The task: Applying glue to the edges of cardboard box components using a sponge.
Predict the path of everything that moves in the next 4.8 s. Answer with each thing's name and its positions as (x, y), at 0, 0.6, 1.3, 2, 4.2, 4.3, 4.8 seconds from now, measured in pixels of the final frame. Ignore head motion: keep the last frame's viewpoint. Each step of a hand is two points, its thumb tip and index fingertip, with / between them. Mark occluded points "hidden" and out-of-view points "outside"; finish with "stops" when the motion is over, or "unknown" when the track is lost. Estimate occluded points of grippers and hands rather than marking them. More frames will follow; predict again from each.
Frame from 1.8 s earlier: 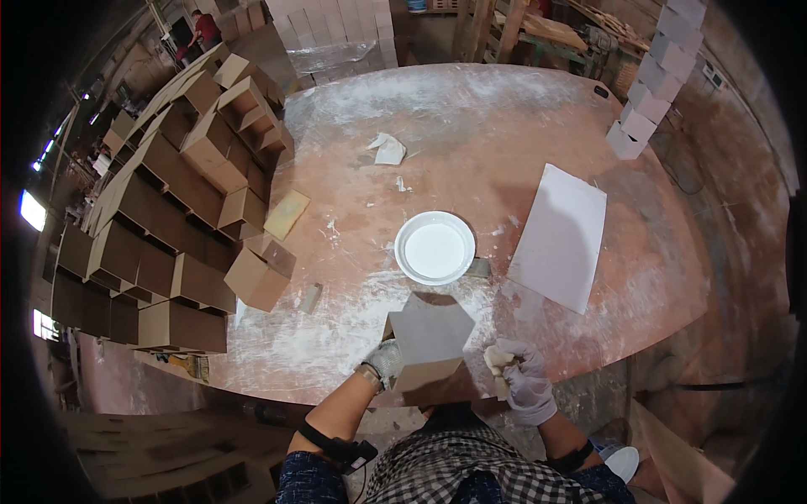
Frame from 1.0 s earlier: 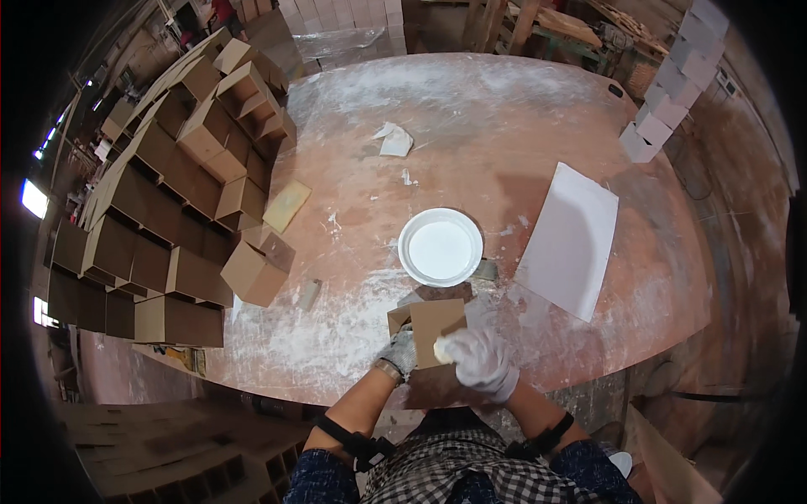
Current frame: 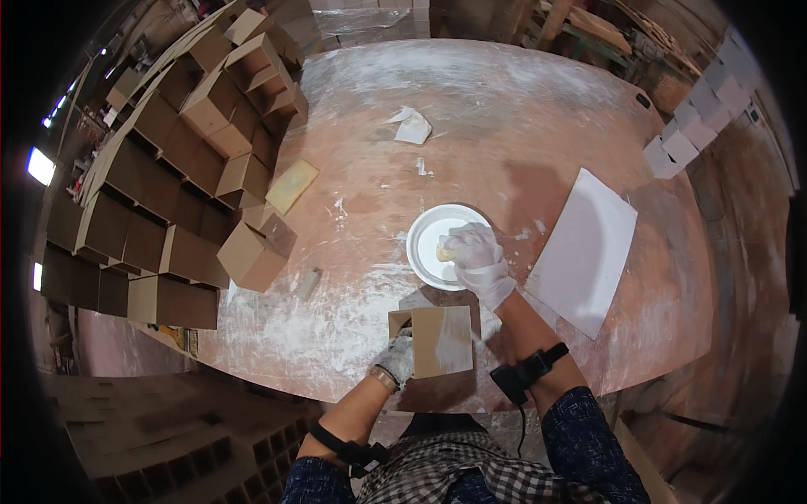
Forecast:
soft yellow glue sponge: (445, 251) (452, 239) (475, 323) (441, 344) (463, 295) (467, 281) (448, 350)
right hand: (461, 252)/(452, 248) (457, 238)/(451, 231) (487, 323)/(483, 315) (454, 355)/(444, 346) (471, 313)/(464, 307) (480, 290)/(472, 284) (458, 354)/(448, 347)

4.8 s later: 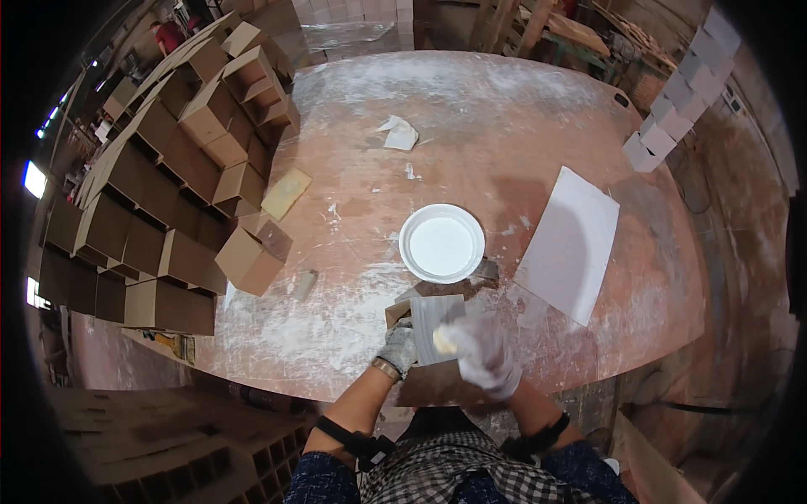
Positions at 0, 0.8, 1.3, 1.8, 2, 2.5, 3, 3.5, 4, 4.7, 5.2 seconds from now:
white-coated open box: (429, 328) (438, 326) (436, 324) (437, 331) (434, 333) (429, 335) (430, 336) (448, 334) (456, 337) (437, 338) (438, 336)
soft yellow glue sponge: (445, 339) (443, 287) (467, 390) (473, 335) (455, 323) (455, 328) (442, 357) (449, 372) (449, 380) (478, 338) (466, 399)
left hand: (430, 330)/(432, 321) (433, 332)/(430, 319) (433, 332)/(429, 318) (433, 340)/(434, 323) (440, 332)/(442, 319) (430, 336)/(432, 325) (439, 342)/(438, 323) (440, 341)/(440, 326) (442, 343)/(446, 330) (428, 336)/(433, 326) (429, 338)/(434, 328)
right hand: (455, 342)/(445, 335) (459, 287)/(447, 276) (474, 393)/(465, 388) (484, 338)/(479, 328) (468, 338)/(458, 325) (465, 339)/(457, 332) (456, 358)/(445, 351) (456, 369)/(447, 363) (447, 372)/(439, 364) (481, 343)/(476, 339) (476, 391)/(472, 388)

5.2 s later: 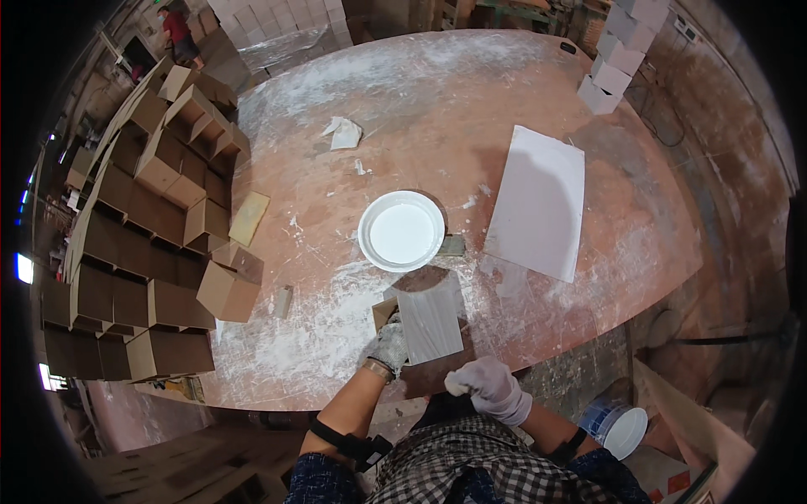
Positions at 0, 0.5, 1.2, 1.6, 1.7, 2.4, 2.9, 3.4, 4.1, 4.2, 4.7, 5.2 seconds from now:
white-coated open box: (424, 324) (413, 332) (417, 325) (419, 323) (418, 325) (424, 320) (426, 319) (430, 318) (453, 319) (448, 319) (445, 332) (449, 328)
soft yellow glue sponge: (456, 383) (402, 312) (434, 310) (442, 328) (417, 301) (446, 298) (438, 395) (472, 309) (475, 292) (475, 325) (511, 343) (484, 332)
left hand: (414, 328)/(419, 317) (409, 319)/(414, 306) (415, 323)/(418, 310) (414, 320)/(416, 307) (411, 315)/(416, 303) (421, 324)/(420, 309) (421, 327)/(421, 313) (433, 321)/(430, 309) (423, 357)/(433, 345) (418, 355)/(431, 347) (450, 378)/(452, 363) (426, 366)/(438, 351)
right hand: (466, 372)/(459, 371) (423, 318)/(405, 303) (453, 319)/(437, 308) (450, 331)/(443, 322) (433, 304)/(420, 295) (456, 308)/(447, 296) (447, 395)/(435, 386) (475, 310)/(475, 294) (485, 297)/(474, 291) (488, 327)/(477, 323) (513, 339)/(504, 328) (482, 330)/(481, 325)

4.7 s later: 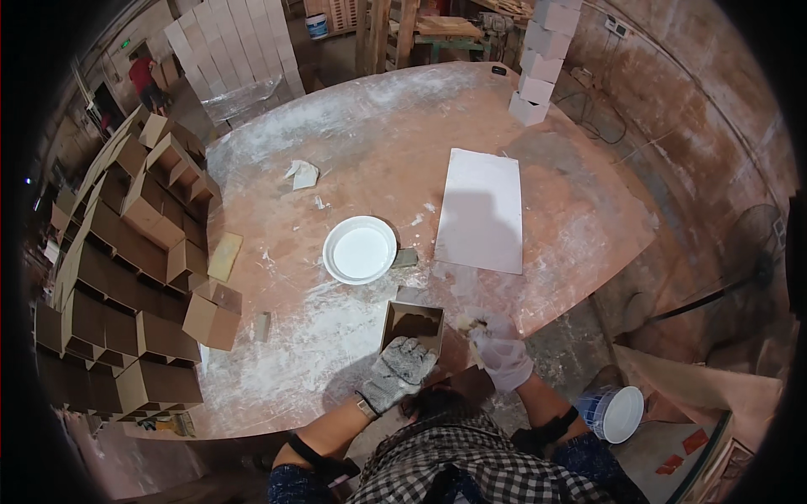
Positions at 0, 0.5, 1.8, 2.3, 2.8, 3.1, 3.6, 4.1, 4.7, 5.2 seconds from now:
white-coated open box: (414, 331) (418, 335) (441, 334) (487, 314) (471, 322) (475, 322) (475, 313) (473, 316) (472, 316) (519, 292)
soft yellow glue sponge: (475, 331) (450, 328) (455, 334) (486, 288) (493, 364) (476, 302) (520, 340) (482, 326) (478, 339) (553, 336)
left hand: (425, 374)/(425, 359) (401, 366)/(410, 351) (447, 368)/(444, 356) (481, 334)/(466, 320) (461, 368)/(459, 348) (461, 368)/(461, 347) (488, 328)/(475, 312) (450, 359)/(450, 341) (454, 356)/(448, 339) (483, 333)/(478, 319)
right hand: (476, 328)/(466, 319) (448, 326)/(446, 321) (465, 332)/(457, 330) (494, 289)/(481, 281) (495, 354)/(486, 352) (483, 310)/(477, 306) (516, 334)/(508, 324) (488, 332)/(482, 329) (486, 343)/(478, 337) (555, 344)/(554, 331)

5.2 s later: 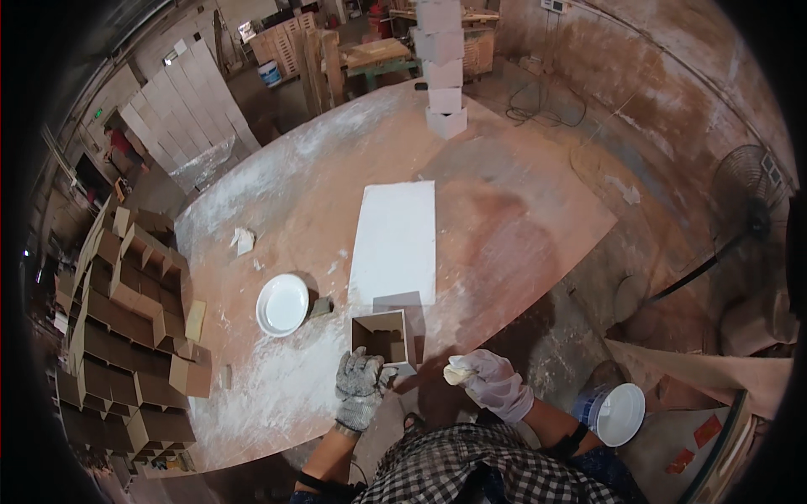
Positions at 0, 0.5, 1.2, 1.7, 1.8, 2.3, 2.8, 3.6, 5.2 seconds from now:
white-coated open box: (381, 340) (485, 265) (490, 165) (476, 136) (473, 132) (467, 128) (471, 125) stops
soft yellow glue sponge: (456, 372) (584, 321) (597, 266) (599, 247) (603, 225) (596, 227) (592, 220) (486, 276) (568, 308)
left hand: (389, 373)/(380, 361) (473, 301)/(463, 293) (487, 195)/(473, 191) (481, 154)/(472, 152) (478, 149)/(471, 148) (475, 148)/(468, 148) (478, 146)/(467, 141) (361, 342)/(348, 337) (446, 132)/(442, 130)
right hand: (460, 380)/(456, 367) (581, 318)/(581, 304) (596, 260)/(595, 250) (597, 239)/(594, 235) (600, 219)/(599, 215) (593, 217)/(590, 218) (591, 213)/(588, 208) (487, 265)/(475, 263) (570, 303)/(564, 318)

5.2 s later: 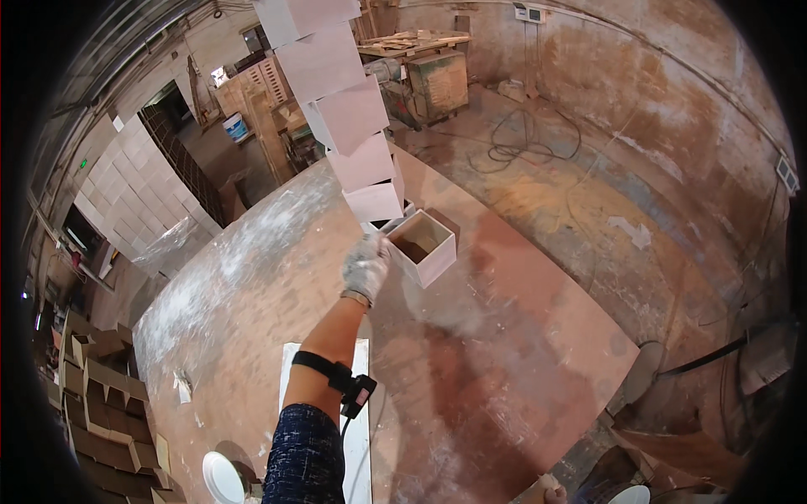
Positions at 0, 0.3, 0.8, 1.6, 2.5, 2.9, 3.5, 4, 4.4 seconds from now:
soft yellow glue sponge: (552, 490) hidden hidden (562, 489) (560, 489) (552, 492) outside outside outside
plain brown box: outside outside outside outside outside outside outside (172, 502) outside
left hand: (388, 244)/(383, 238) (374, 233)/(371, 228) (378, 232)/(375, 227) (416, 269)/(415, 244) (420, 272)/(417, 258) (419, 321)/(420, 299) outside/(182, 502) outside outside
right hand: (556, 486)/(545, 499) (559, 489)/(541, 477) (559, 487)/(545, 478) (571, 488)/(553, 486) (570, 485)/(556, 499) (554, 482)/(545, 486) outside outside (242, 497)/(244, 491)

